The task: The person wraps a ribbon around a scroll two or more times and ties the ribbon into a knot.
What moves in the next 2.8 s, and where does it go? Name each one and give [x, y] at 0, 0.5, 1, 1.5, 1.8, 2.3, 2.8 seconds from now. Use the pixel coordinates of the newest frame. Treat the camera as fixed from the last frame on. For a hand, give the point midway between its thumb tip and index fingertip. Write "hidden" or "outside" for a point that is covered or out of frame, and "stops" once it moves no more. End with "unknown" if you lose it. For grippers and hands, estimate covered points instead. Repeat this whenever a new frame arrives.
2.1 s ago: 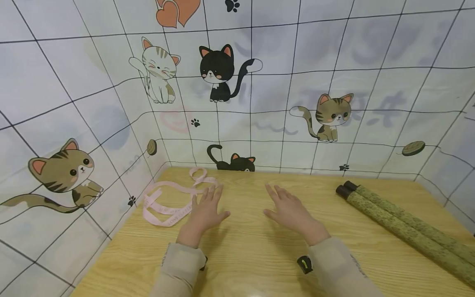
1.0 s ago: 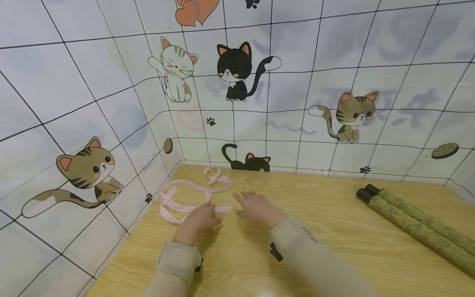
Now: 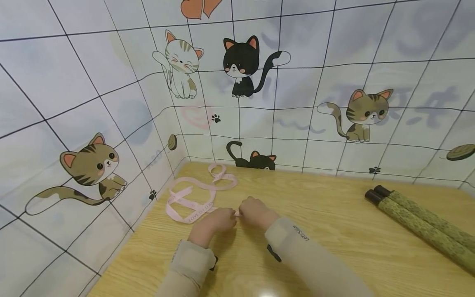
pink printed ribbon: [196, 205] [197, 205] [199, 207] [202, 206] [204, 208] [207, 211] [218, 201]
left hand: [238, 217] [243, 222] [250, 218] [262, 224] [258, 228] [246, 226] [228, 220]
right hand: [245, 217] [249, 219] [250, 217] [270, 220] [289, 220] [326, 216] [366, 218]

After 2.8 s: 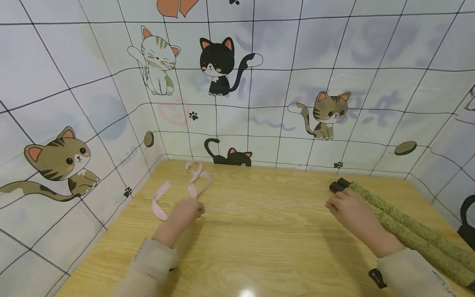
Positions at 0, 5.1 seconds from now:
pink printed ribbon: [194, 194] [248, 269]
left hand: [204, 214] [172, 186]
right hand: [327, 205] [458, 243]

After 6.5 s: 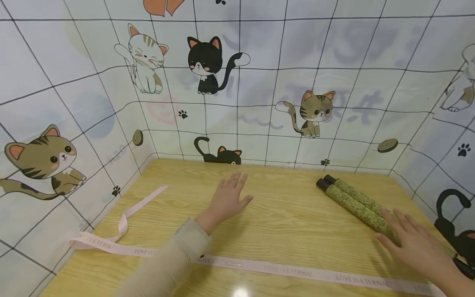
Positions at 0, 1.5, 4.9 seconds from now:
green patterned scroll: [375, 214] [375, 214] [341, 215]
left hand: [252, 185] [316, 201] [339, 217]
right hand: [381, 218] [410, 225] [358, 221]

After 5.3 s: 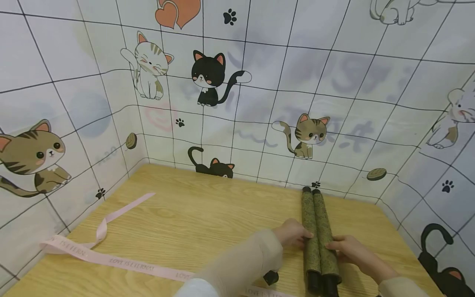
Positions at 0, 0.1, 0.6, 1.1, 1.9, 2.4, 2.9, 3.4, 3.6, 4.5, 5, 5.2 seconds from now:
pink printed ribbon: [156, 271] [156, 271] [156, 271] [156, 271] [156, 271] [133, 265] [138, 265] [235, 281] [235, 279] [236, 271] [241, 267] [242, 264]
green patterned scroll: [318, 235] [316, 235] [284, 236] [263, 250] [260, 251] stops
left hand: [314, 237] [311, 236] [280, 240] [257, 253] [250, 263] [241, 284] [241, 284] [239, 278] [231, 262] [233, 218] [253, 202] [257, 198]
right hand: [331, 241] [329, 240] [297, 247] [277, 261] [275, 272] outside [281, 295] [283, 293] [294, 284] [323, 247] [321, 220] [322, 212]

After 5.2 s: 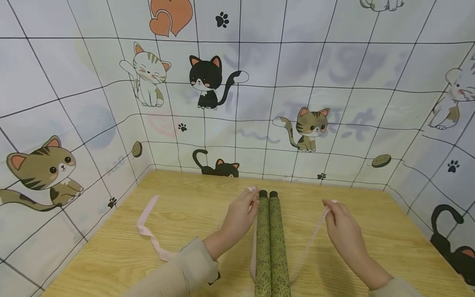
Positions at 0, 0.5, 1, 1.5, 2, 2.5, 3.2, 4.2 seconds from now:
pink printed ribbon: [254, 260] [264, 236] [275, 222] [295, 216] [287, 213] [283, 212] [285, 213] [282, 227]
left hand: [263, 195] [280, 189] [298, 186] [317, 196] [300, 183] [290, 183] [282, 192] [284, 217]
right hand: [329, 204] [319, 185] [317, 170] [312, 164] [315, 188] [289, 203] [291, 205] [297, 207]

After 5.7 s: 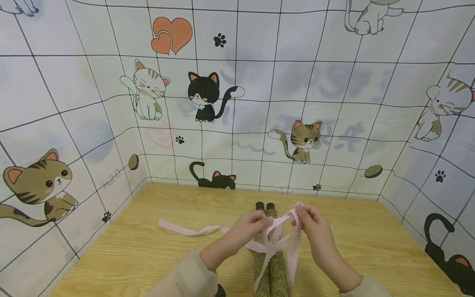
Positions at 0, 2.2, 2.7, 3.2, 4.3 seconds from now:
pink printed ribbon: [278, 235] [270, 285] stops
left hand: [274, 225] [177, 260] [185, 262] [223, 266] [257, 275]

